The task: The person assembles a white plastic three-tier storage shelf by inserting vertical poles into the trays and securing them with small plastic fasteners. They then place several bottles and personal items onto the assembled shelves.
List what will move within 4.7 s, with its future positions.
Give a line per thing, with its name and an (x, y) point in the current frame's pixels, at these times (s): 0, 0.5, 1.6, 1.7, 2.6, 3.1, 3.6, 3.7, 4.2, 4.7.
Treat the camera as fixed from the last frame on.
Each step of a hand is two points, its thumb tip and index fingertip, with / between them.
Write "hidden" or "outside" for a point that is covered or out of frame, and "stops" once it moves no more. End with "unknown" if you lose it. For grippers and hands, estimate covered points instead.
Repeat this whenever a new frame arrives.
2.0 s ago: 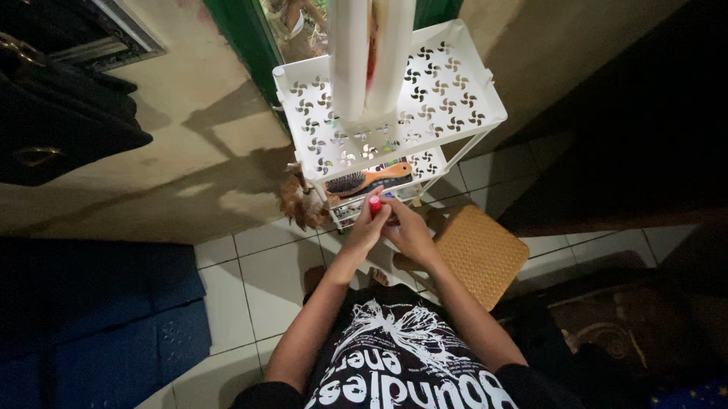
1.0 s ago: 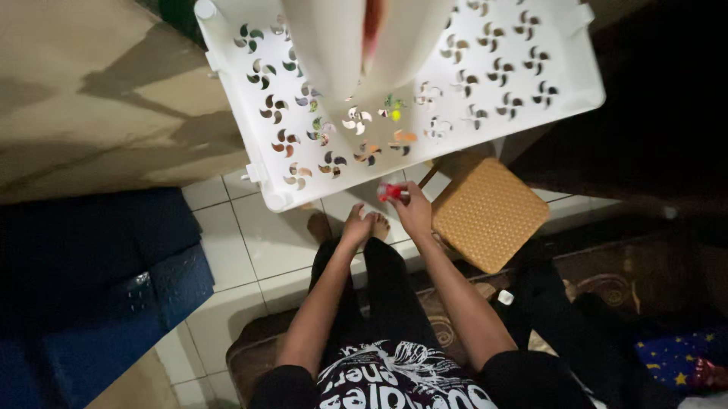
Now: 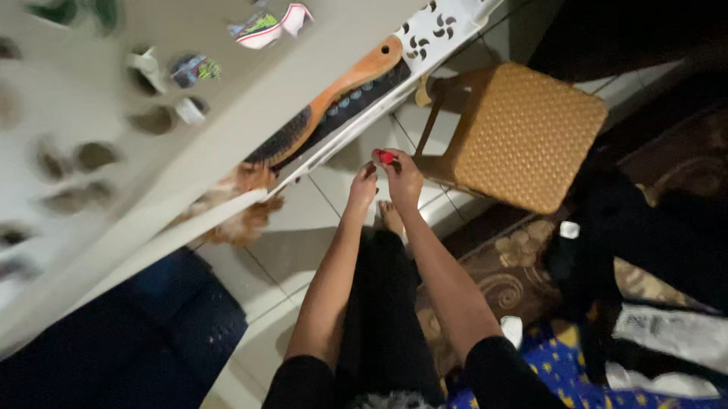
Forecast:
left hand: (375, 176)/(377, 167) (372, 169)/(375, 164) (398, 229)/(397, 224) (414, 250)/(416, 242) (483, 377)/(482, 371) (463, 378)/(463, 373) (451, 382)/(450, 375) (449, 382)/(449, 373) outside outside
right hand: (384, 169)/(387, 157) (378, 150)/(386, 146) (413, 268)/(415, 257) (425, 292)/(424, 282) outside (448, 399)/outside (456, 393)/(475, 402) (460, 402)/outside outside outside

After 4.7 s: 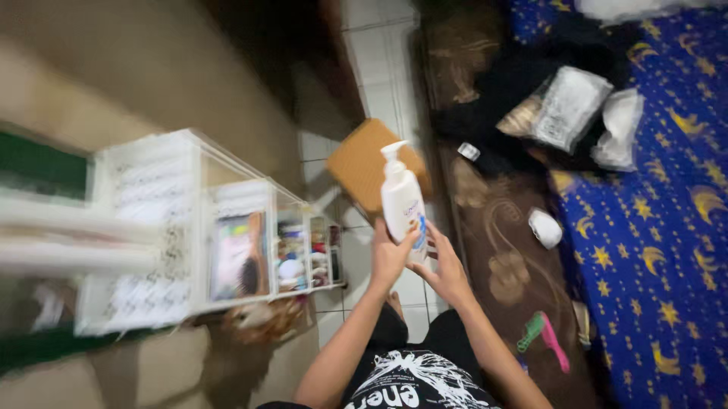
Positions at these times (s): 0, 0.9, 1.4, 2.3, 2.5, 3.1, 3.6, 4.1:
white pump lotion bottle: (403, 210) (11, 242) outside (27, 236) stops
small green comb: (530, 333) (530, 333) (530, 333) (530, 333) (530, 333) (530, 333) (530, 333) (546, 274)
left hand: (415, 234)/(397, 221) (29, 389)/outside (63, 371)/outside (58, 401)/outside (172, 353)/(147, 348) (448, 321)/(450, 299) (554, 306)/(551, 296) (553, 284)/(547, 276)
right hand: (410, 266)/(427, 222) (75, 291)/(44, 241) (75, 287)/(44, 236) (96, 290)/(46, 227) (168, 263)/(147, 210) (464, 294)/(470, 283) (575, 330)/(578, 326) (580, 294)/(604, 289)

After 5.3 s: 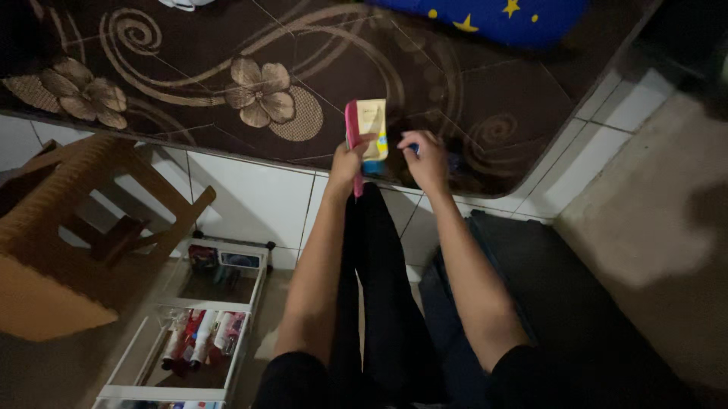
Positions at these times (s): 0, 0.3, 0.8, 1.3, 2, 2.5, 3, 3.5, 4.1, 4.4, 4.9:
pink comb: (354, 145) (352, 154) (347, 197) outside outside outside outside outside outside outside outside
yellow tube with blue cap: (372, 134) (365, 154) (367, 186) (234, 370) outside outside outside outside outside outside outside
dark blue tube: (432, 155) (419, 141) (417, 185) outside outside outside outside outside outside outside outside
left hand: (365, 144)/(375, 135) (361, 165)/(363, 156) (363, 202)/(370, 192) (235, 407)/(232, 387) outside outside outside outside outside outside outside
right hand: (403, 148)/(403, 139) (428, 145)/(426, 128) (409, 180)/(422, 161) outside outside outside outside outside outside outside outside

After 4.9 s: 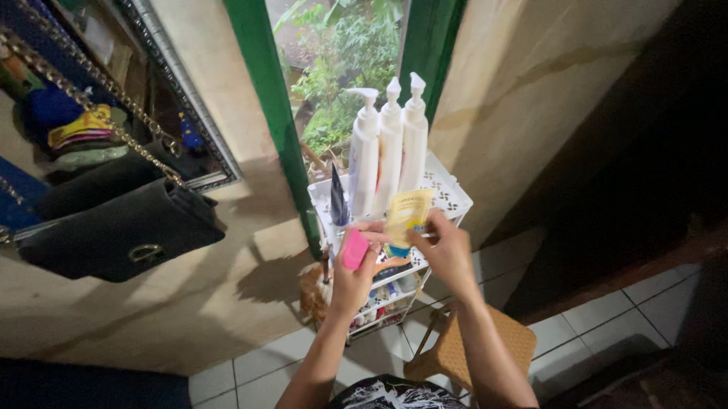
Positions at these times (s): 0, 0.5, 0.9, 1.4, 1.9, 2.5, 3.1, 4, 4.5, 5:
pink comb: (355, 250) (354, 248) (357, 252) (391, 283) (376, 293) (372, 260) (371, 254) (382, 252) stops
yellow tube with blue cap: (406, 219) (454, 182) (449, 181) (442, 173) stops
left hand: (376, 245)/(384, 242) (373, 246)/(376, 235) (377, 250)/(381, 242) (407, 279)/(417, 277) (388, 291)/(395, 292) (383, 298)/(384, 293) (380, 297)/(369, 282) (386, 304)/(382, 293) (448, 352)/(444, 310) (518, 383)/(521, 336)
right hand: (410, 232)/(417, 225) (455, 197)/(470, 190) (443, 199)/(462, 188) (418, 310)/(421, 294) (395, 308)/(395, 296) (389, 257)/(385, 246) (386, 250)/(382, 238) (395, 268)/(393, 258) (491, 378)/(506, 357) outside

